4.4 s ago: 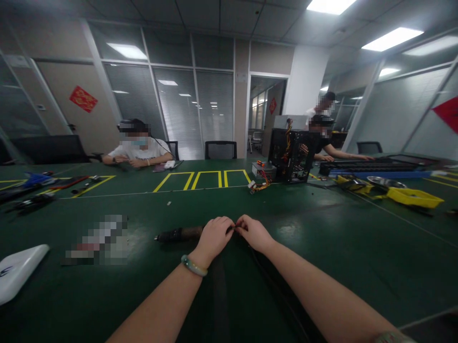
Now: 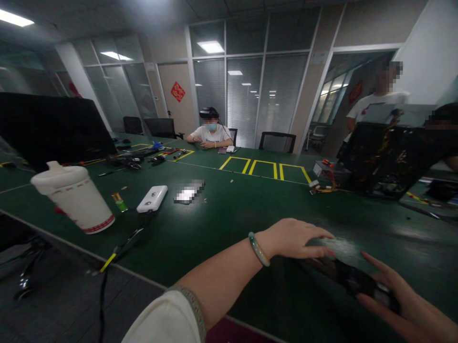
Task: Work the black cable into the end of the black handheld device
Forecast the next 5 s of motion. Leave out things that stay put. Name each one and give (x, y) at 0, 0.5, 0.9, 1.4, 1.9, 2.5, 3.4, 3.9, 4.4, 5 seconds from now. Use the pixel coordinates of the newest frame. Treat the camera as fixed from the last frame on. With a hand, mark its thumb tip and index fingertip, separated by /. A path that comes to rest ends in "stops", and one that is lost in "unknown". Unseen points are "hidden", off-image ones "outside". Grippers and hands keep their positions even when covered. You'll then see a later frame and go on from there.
left hand: (332, 254)/(338, 238) (292, 211)/(283, 206) (286, 217)/(283, 206) (284, 223)/(284, 206) (292, 226)/(292, 223) (293, 225)/(291, 221) (291, 232)/(291, 230) stops

